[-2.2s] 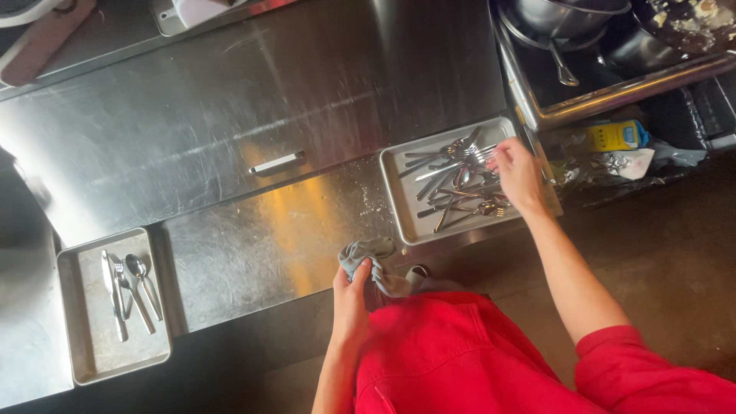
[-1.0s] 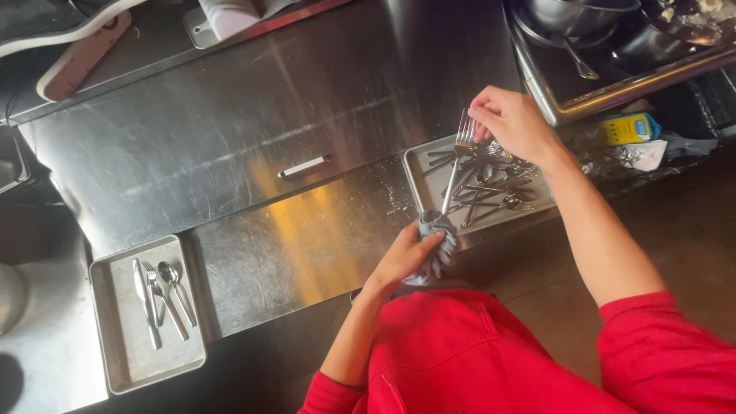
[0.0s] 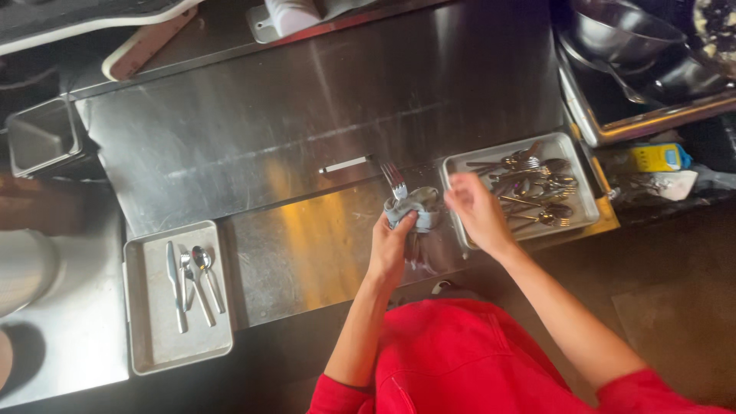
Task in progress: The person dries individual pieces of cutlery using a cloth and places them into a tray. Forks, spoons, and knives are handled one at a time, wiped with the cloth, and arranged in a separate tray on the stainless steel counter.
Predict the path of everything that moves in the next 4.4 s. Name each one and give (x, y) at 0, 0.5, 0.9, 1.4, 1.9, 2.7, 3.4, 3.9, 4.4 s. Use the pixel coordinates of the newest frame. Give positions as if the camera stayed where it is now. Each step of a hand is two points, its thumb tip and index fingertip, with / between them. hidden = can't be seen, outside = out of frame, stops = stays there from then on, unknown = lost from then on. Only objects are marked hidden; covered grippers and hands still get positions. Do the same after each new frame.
blue-grey cloth: (415, 212) (403, 233) (393, 250) (386, 247) (357, 244) (313, 241) (267, 245) (333, 253) (295, 228)
steel fork: (403, 204) (393, 224) (384, 236) (383, 250) (379, 270) (359, 267) (353, 281) (340, 266) (339, 268)
left hand: (421, 215)/(416, 207) (409, 232)/(404, 221) (403, 247)/(397, 234) (393, 244)/(385, 232) (367, 241)/(363, 238) (318, 248)/(320, 243) (279, 238)/(267, 229) (314, 243)/(319, 227) (304, 236)/(294, 230)
right hand: (446, 196)/(450, 179) (418, 239)/(413, 231) (422, 251)/(419, 255) (408, 281)/(399, 283) (410, 297)/(406, 304) (400, 298)/(394, 304) (389, 308)/(385, 311) (374, 311)/(368, 313) (382, 306)/(376, 310)

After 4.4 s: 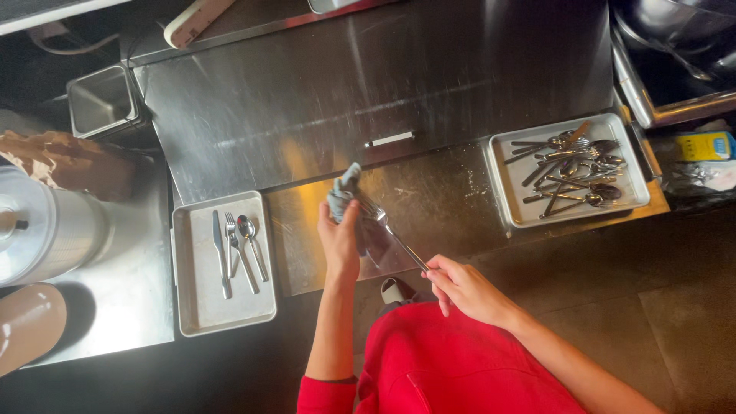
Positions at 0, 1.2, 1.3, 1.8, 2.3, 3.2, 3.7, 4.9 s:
blue-grey cloth: (346, 197) (411, 231) (400, 232) (434, 256) (394, 280) (314, 378) (304, 333) (536, 259)
steel fork: (393, 235) (392, 212) (391, 210) (443, 233) (401, 231) (251, 242) (247, 256) (247, 256)
left hand: (355, 205)/(344, 199) (407, 235)/(413, 228) (405, 239)/(410, 233) (440, 260)/(429, 271) (397, 280)/(395, 294) (305, 380)/(315, 379) (289, 340)/(301, 329) (543, 263)/(527, 247)
right hand: (432, 276)/(425, 281) (433, 268)/(428, 276) (461, 252)/(451, 256) (453, 218)/(461, 237) (410, 227)/(403, 237) (248, 249)/(255, 255) (285, 267)/(296, 274) (568, 269)/(558, 249)

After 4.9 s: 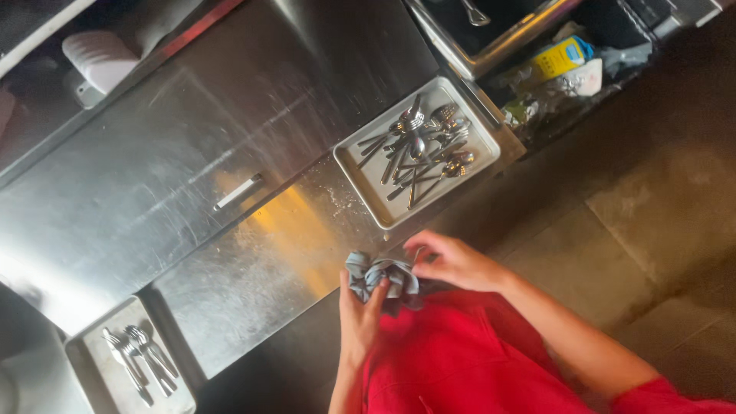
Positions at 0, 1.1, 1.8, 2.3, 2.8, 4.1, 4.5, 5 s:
blue-grey cloth: (379, 276) (378, 277) (362, 238) (391, 196) (397, 202) (347, 212) (321, 231) (281, 283)
steel spoon: hidden (429, 172) (421, 158) (404, 164) (388, 145) (336, 170) (319, 187) (273, 234)
left hand: (384, 279)/(370, 265) (381, 279)/(370, 272) (369, 244)/(356, 236) (409, 202)/(382, 179) (404, 196)/(382, 182) (363, 206)/(350, 205) (341, 227)/(325, 225) (299, 277)/(284, 270)
right hand: (414, 273)/(405, 252) (449, 173)/(441, 165) (432, 121)/(438, 127) (374, 129)/(390, 136) (360, 110)/(393, 120) (389, 212)/(376, 206) (367, 230)/(371, 236) (288, 263)/(286, 262)

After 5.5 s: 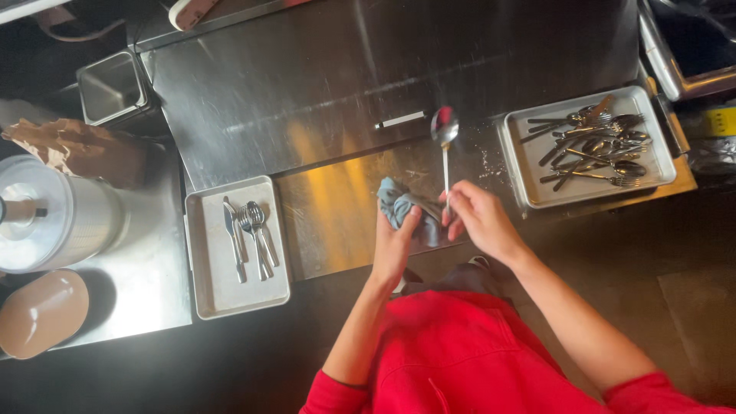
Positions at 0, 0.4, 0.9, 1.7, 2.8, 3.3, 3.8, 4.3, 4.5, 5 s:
blue-grey cloth: (406, 208) (410, 184) (422, 187) (421, 175) (409, 174) (408, 171) (430, 188) (430, 196) (430, 196) (447, 209)
steel spoon: (445, 162) (417, 180) (429, 181) (444, 190) (435, 197) (440, 183) (441, 188) (439, 195) (438, 198) (461, 195)
left hand: (419, 214)/(405, 195) (435, 199)/(414, 176) (454, 181)/(442, 176) (444, 170)/(428, 163) (428, 175)/(412, 166) (431, 165)/(416, 158) (452, 193)/(433, 173) (446, 201)/(426, 181) (449, 205)/(431, 184) (471, 218)/(450, 201)
right hand: (451, 196)/(443, 203) (441, 209)/(443, 215) (452, 208)/(455, 220) (466, 222)/(461, 228) (457, 228)/(445, 225) (463, 219)/(453, 225) (464, 207)/(458, 189) (464, 209)/(480, 232) (472, 184)/(464, 184) (465, 176)/(470, 193)

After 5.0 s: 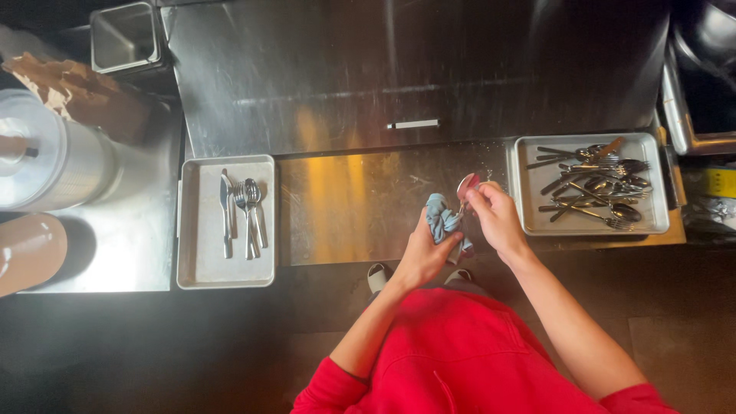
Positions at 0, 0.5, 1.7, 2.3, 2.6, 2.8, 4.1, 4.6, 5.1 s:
blue-grey cloth: (444, 222) (399, 218) (289, 270) (288, 267) (287, 274) (274, 286) (402, 252) (472, 254) (483, 262)
steel spoon: (460, 210) (417, 202) (294, 245) (293, 239) (295, 247) (293, 250) (260, 216) stops
left hand: (466, 235)/(448, 214) (421, 230)/(403, 216) (308, 268)/(294, 267) (306, 265)/(293, 267) (305, 273)/(294, 274) (289, 282)/(278, 280) (416, 256)/(408, 240) (487, 260)/(477, 248) (499, 267)/(486, 255)
right hand: (467, 192)/(469, 210) (413, 206)/(409, 221) (322, 272)/(333, 279) (326, 265)/(331, 269) (305, 252)/(312, 253) (298, 254)/(307, 258) (483, 292)/(495, 314) (593, 249)/(585, 253) (609, 157)/(612, 174)

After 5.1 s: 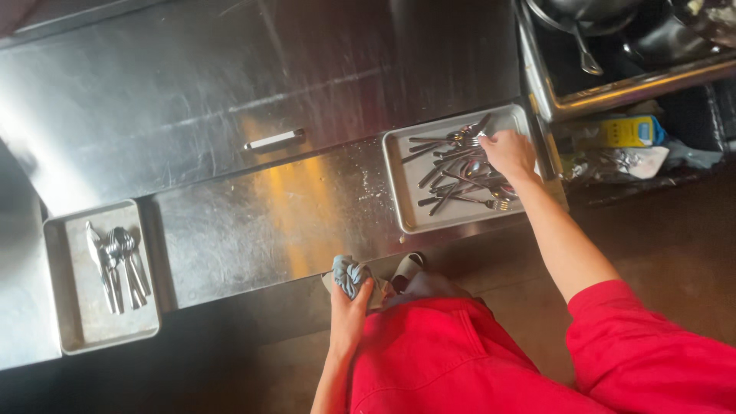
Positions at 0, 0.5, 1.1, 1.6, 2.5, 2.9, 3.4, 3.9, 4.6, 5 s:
blue-grey cloth: (353, 276) (345, 275) (377, 204) (404, 208) (372, 215) (346, 217) (320, 211) (343, 220) (350, 200) (314, 184)
steel fork: (449, 141) (444, 130) (469, 121) (430, 163) (384, 150) (374, 154) (350, 168) (367, 169) (357, 193) (322, 193)
left hand: (367, 279)/(358, 267) (359, 277)/(349, 265) (377, 199)/(372, 182) (425, 221)/(414, 205) (327, 195)/(374, 190) (304, 201)/(347, 195) (306, 220)/(331, 183) (339, 232)/(322, 203) (359, 200)/(354, 173) (332, 181)/(329, 165)
right hand: (479, 137)/(487, 153) (479, 121)/(478, 124) (520, 93)/(522, 87) (444, 117)/(449, 124) (412, 99)/(415, 107) (394, 96)/(398, 104) (356, 114)/(368, 124) (380, 116)/(386, 122) (373, 155)/(378, 159) (358, 163)/(363, 151)

